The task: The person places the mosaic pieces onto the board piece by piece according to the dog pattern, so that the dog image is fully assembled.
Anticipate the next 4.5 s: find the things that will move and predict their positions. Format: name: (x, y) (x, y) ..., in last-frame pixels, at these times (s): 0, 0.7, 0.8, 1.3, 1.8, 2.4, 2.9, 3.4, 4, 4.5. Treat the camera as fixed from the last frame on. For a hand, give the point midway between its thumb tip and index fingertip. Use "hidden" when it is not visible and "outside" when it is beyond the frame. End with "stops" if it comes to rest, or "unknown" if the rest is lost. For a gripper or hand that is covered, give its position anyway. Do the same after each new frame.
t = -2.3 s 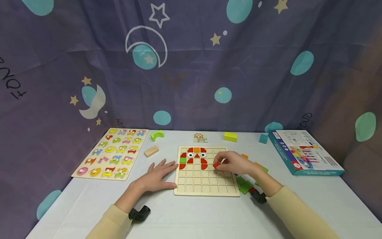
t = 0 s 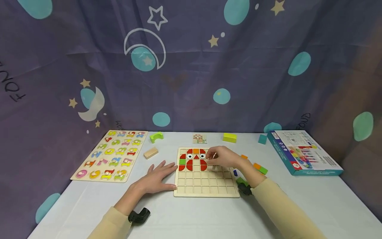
orange square tile: (235, 165) (235, 165) (234, 165) (235, 164) (218, 159) (197, 166) stops
right hand: (212, 162) (238, 164) (238, 165) (240, 165) (224, 158) (202, 164) (204, 163) (232, 160) (256, 172) (256, 176)

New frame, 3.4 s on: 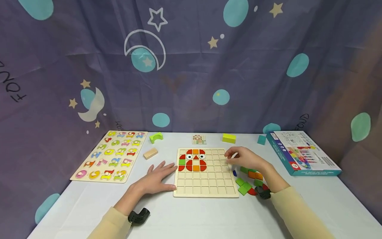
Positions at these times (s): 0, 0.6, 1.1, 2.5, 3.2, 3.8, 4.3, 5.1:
light green square tile: (244, 170) (244, 170) (244, 170) (216, 163) (196, 175) stops
right hand: (231, 161) (255, 172) (255, 176) (221, 161) (202, 172) (221, 169) (242, 180) (244, 181)

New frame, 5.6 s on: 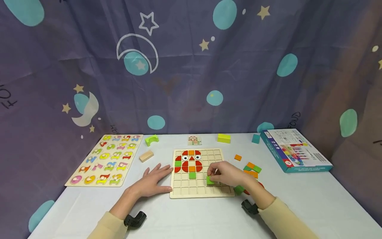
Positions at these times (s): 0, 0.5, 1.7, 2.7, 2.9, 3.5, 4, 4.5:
light green square tile: (211, 180) (192, 181) stops
light green square tile: (238, 190) (238, 190) (238, 190) (237, 189) (238, 188) (228, 180) (201, 181) (193, 188)
right hand: (215, 179) (197, 180) (205, 176) (241, 192) (241, 192) (232, 180) (206, 181) (198, 187)

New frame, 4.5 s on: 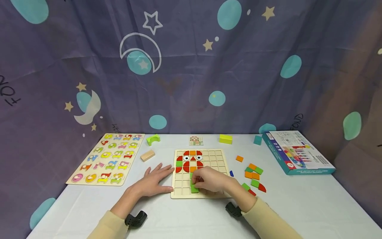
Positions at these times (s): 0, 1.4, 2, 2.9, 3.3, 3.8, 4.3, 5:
right hand: (199, 187) (214, 179) (244, 184) (249, 188) (256, 180) (261, 172) (260, 178) (251, 171)

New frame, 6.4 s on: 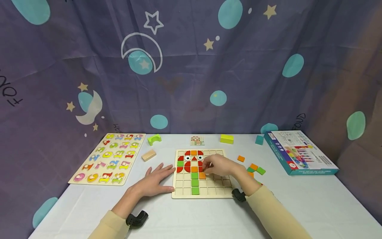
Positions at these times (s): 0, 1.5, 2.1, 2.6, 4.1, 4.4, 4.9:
orange square tile: (254, 167) (254, 167) (253, 166) (253, 166) (228, 169) (210, 175) (202, 182)
right hand: (210, 172) (210, 176) (237, 162) (257, 166) (232, 166) (215, 174) (207, 180)

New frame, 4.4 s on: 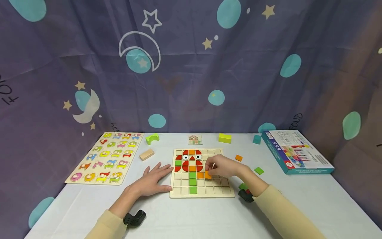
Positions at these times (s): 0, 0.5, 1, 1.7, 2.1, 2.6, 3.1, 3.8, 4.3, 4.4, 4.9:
orange square tile: (208, 175) (200, 181) stops
orange square tile: (247, 174) (247, 174) (247, 174) (247, 174) (247, 173) (240, 174) (210, 172) (208, 175) stops
right hand: (213, 173) (205, 179) (214, 172) (246, 175) (251, 176) (244, 173) (215, 170) (214, 171) (236, 158) (240, 157) (242, 158)

